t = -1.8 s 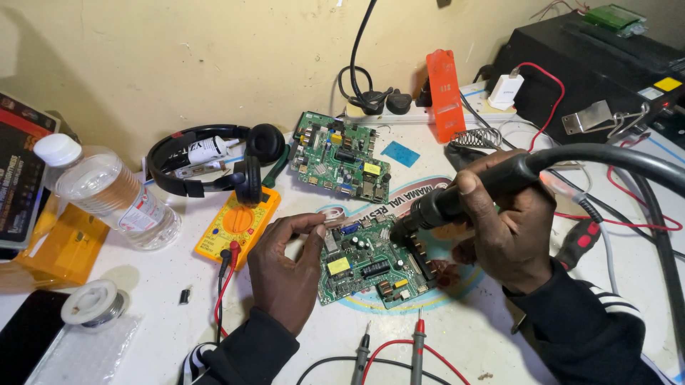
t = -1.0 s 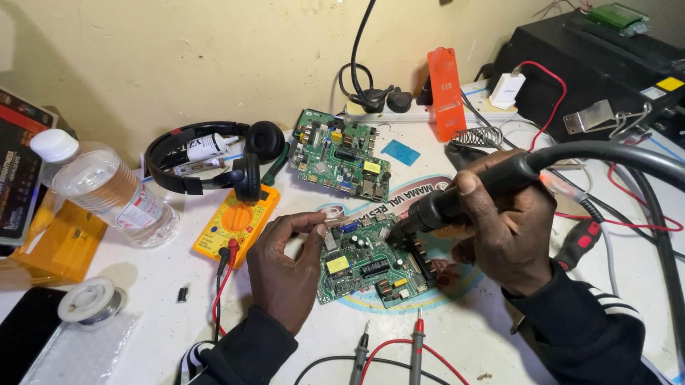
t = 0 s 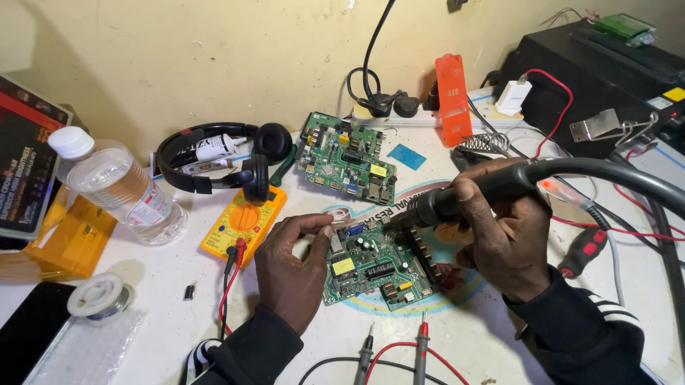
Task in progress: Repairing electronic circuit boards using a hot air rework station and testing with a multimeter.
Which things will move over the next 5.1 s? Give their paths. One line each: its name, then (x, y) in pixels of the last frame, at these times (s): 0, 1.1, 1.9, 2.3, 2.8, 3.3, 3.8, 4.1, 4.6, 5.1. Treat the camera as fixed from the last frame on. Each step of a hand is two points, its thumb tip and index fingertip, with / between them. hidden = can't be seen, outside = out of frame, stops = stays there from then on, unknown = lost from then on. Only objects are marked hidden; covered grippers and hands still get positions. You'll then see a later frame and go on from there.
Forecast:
black hot air gun handpiece with hose: (467, 196) (470, 203) (473, 205) (475, 202) (482, 194) (482, 195) (478, 200) (471, 204) (462, 204) (467, 205)
left hand: (326, 229)/(330, 222) (326, 230)/(330, 223) (326, 230)/(330, 224) (327, 229)/(333, 224) (339, 236)/(350, 226) stops
right hand: (467, 183)/(465, 186) (469, 190)/(468, 194) (471, 190)/(470, 192) (474, 185)/(475, 192) (480, 177)/(482, 182) (480, 176)/(481, 184) (476, 184)/(477, 189) (469, 189)/(471, 191) (459, 193)/(461, 194) (467, 191)/(469, 194)

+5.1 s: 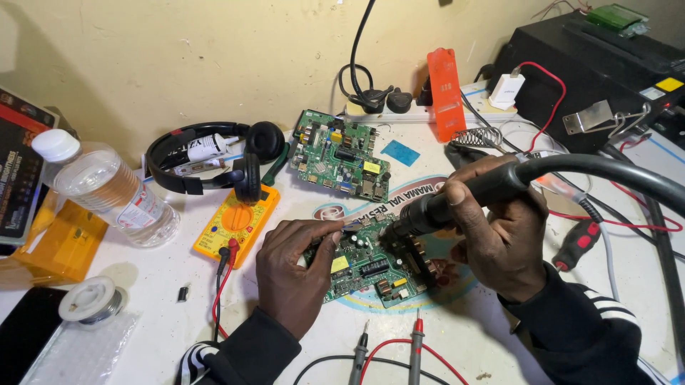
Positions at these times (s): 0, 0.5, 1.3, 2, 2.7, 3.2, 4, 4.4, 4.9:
black hot air gun handpiece with hose: (459, 199) (465, 198) (470, 190) (469, 197) (451, 202) (455, 202) (466, 200) (471, 193) (474, 190)
right hand: (458, 185)/(461, 188) (463, 181)/(463, 189) (467, 175)/(466, 182) (466, 180)/(466, 185) (446, 192)/(449, 192) (454, 189)/(456, 193) (466, 183)/(466, 189) (471, 175)/(470, 185) (470, 171)/(473, 178)

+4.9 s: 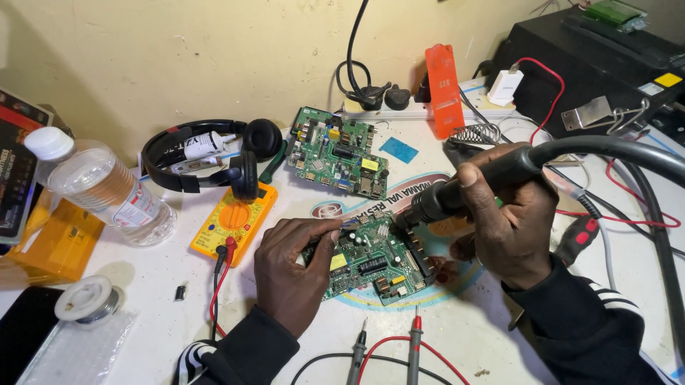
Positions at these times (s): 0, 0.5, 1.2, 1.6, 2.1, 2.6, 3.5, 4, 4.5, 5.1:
black hot air gun handpiece with hose: (472, 186) (471, 188) (470, 186) (467, 186) (463, 185) (466, 185) (452, 194) (454, 196) (464, 196) (455, 200)
right hand: (468, 167)/(471, 174) (467, 167)/(470, 176) (469, 166)/(470, 174) (465, 169)/(464, 174) (460, 170)/(460, 175) (465, 168)/(464, 176) (450, 183)/(450, 184) (452, 183)/(454, 187) (462, 180)/(463, 183) (454, 188)/(456, 189)

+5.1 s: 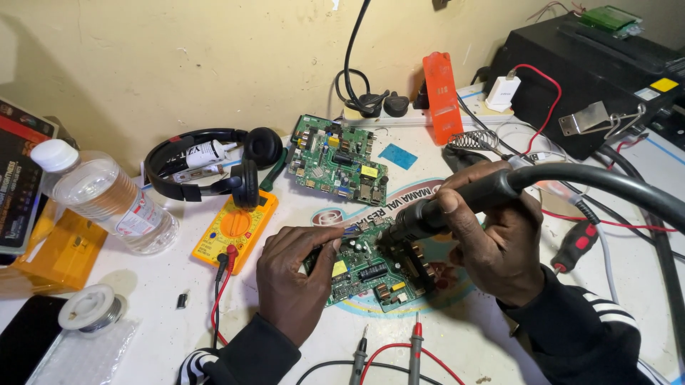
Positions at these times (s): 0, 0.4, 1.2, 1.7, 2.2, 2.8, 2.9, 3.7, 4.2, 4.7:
black hot air gun handpiece with hose: (453, 206) (460, 204) (452, 206) (456, 205) (456, 204) (455, 204) (455, 204) (454, 203) (464, 199) (466, 198)
left hand: (335, 242)/(346, 232) (335, 242)/(346, 232) (339, 245)/(348, 237) (349, 250)/(358, 240) (350, 249)/(357, 240) (349, 253)/(359, 243) (347, 254)/(358, 243) (317, 233)/(326, 226) (365, 273)/(347, 223) (385, 298)/(350, 226)
right hand: (452, 195)/(453, 196) (459, 189)/(461, 193) (451, 194)/(453, 197) (455, 192)/(456, 194) (454, 190)/(456, 194) (455, 191)/(457, 193) (454, 191)/(457, 194) (454, 194)/(454, 193) (461, 185)/(462, 192) (463, 181)/(463, 188)

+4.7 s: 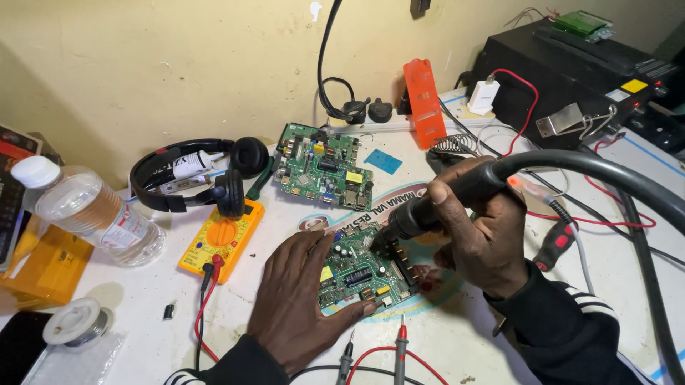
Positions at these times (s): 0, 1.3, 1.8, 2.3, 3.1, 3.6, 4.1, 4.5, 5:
left hand: (371, 302)/(336, 232) (374, 300)/(327, 227) (372, 297)/(328, 227) (372, 299)/(328, 227) (372, 299)/(328, 229) (372, 299)/(328, 229) (372, 297)/(327, 228) (372, 297)/(326, 225) (431, 372)/(445, 373)

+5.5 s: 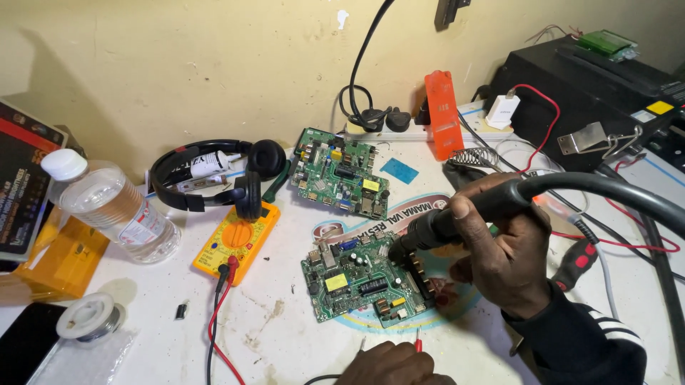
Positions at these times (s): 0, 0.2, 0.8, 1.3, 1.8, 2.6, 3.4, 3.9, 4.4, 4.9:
left hand: (432, 368)/outside (442, 370)/outside outside outside outside (375, 309)/(341, 232) (373, 306)/(340, 227) stops

